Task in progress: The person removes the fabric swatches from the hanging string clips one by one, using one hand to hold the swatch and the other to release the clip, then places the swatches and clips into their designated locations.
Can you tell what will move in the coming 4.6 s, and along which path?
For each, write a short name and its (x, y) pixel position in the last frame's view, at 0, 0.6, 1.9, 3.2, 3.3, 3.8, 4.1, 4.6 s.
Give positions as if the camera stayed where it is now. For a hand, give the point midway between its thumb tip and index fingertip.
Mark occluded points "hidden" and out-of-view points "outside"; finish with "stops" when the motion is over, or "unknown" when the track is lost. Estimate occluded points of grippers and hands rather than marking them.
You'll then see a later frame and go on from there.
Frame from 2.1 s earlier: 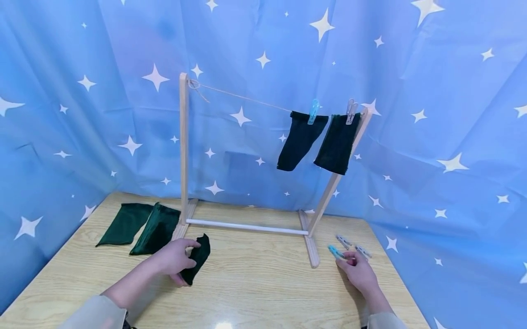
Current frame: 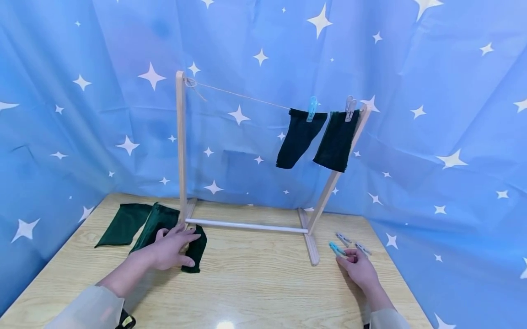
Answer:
dark green fabric swatch: (196, 249) (195, 263) stops
dark green fabric swatch: (300, 138) (300, 138) (300, 138) (299, 143) (299, 144) (296, 152) (286, 167) (263, 201)
turquoise clothespin: (312, 109) (312, 109) (312, 109) (312, 115) (314, 114) (333, 112) (340, 157) (350, 235)
left hand: (205, 250) (233, 226) (289, 135) (307, 125) (307, 127) (296, 125) (286, 142) (265, 180)
right hand: (348, 255) (361, 222) (330, 106) (323, 102) (326, 103) (346, 106) (355, 153) (362, 227)

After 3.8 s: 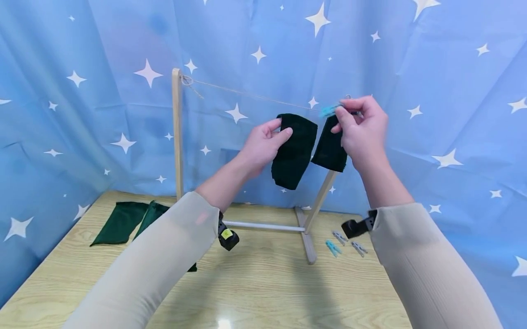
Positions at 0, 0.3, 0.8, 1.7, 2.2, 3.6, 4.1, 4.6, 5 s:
dark green fabric swatch: (294, 151) (283, 166) (261, 200) (238, 242) (230, 276) (223, 259) stops
turquoise clothespin: (330, 111) (337, 156) (347, 234) (352, 260) stops
left hand: (293, 124) (283, 141) (262, 179) (242, 220) (238, 248) (231, 232) (223, 234) (225, 288) (224, 286)
right hand: (344, 106) (352, 153) (358, 225) (363, 265) stops

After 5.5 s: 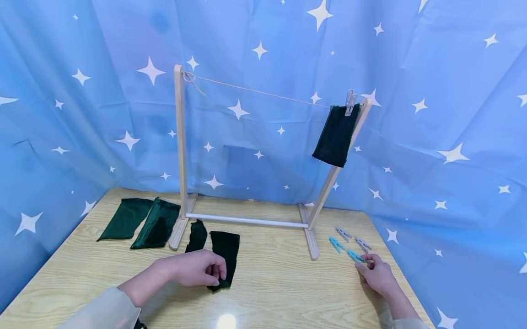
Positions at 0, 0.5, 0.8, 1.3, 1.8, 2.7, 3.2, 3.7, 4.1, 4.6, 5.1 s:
dark green fabric swatch: (226, 257) (227, 257) (227, 256) (227, 258) (225, 263) (222, 268) (221, 268) (222, 266) stops
left hand: (226, 284) (226, 291) (225, 288) (223, 287) (233, 281) (237, 238) (236, 238) (238, 239) (237, 233) (237, 239) (233, 261)

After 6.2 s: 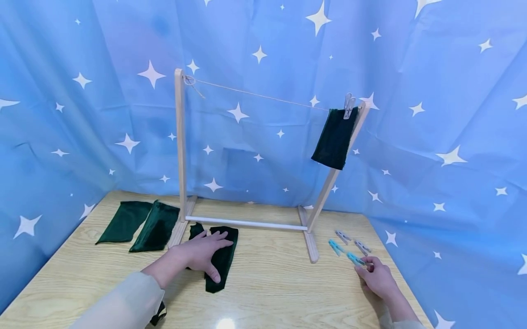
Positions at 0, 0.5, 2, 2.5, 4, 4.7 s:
dark green fabric swatch: (335, 138) (335, 138) (335, 138) (335, 138) (330, 138) (324, 146)
gray clothespin: (349, 106) (349, 106) (349, 106) (349, 106) (347, 110) (373, 117)
left hand: (233, 262) (234, 262) (299, 172) (325, 137) (332, 119) (327, 120)
right hand: (366, 264) (366, 264) (381, 154) (381, 103) (357, 101) (388, 114)

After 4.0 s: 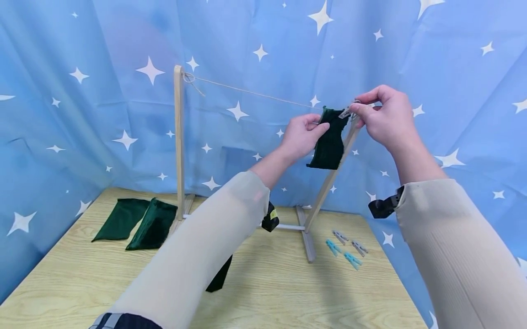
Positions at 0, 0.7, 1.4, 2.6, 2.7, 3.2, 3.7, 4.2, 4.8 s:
dark green fabric swatch: (330, 139) (324, 146) (302, 180) (273, 233) (271, 236) (270, 259) (257, 264) (257, 262) (258, 255)
gray clothespin: (348, 111) (374, 118) (374, 203) (373, 267) stops
left hand: (333, 120) (327, 120) (307, 152) (279, 209) (278, 211) (280, 235) (267, 238) (263, 249) (267, 277)
right hand: (358, 102) (389, 116) (383, 201) (382, 271) stops

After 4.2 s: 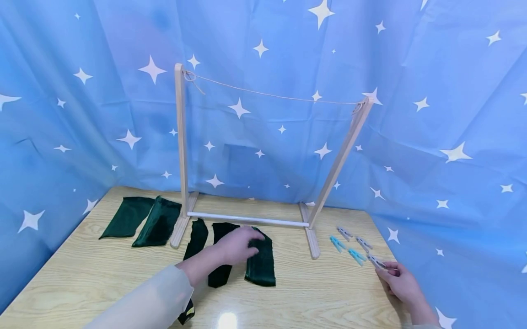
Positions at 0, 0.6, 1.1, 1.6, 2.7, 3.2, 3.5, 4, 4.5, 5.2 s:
left hand: (266, 245) (271, 273) (270, 279) (266, 272) (272, 237) (268, 238) (271, 237) (272, 230) (271, 257) (271, 257)

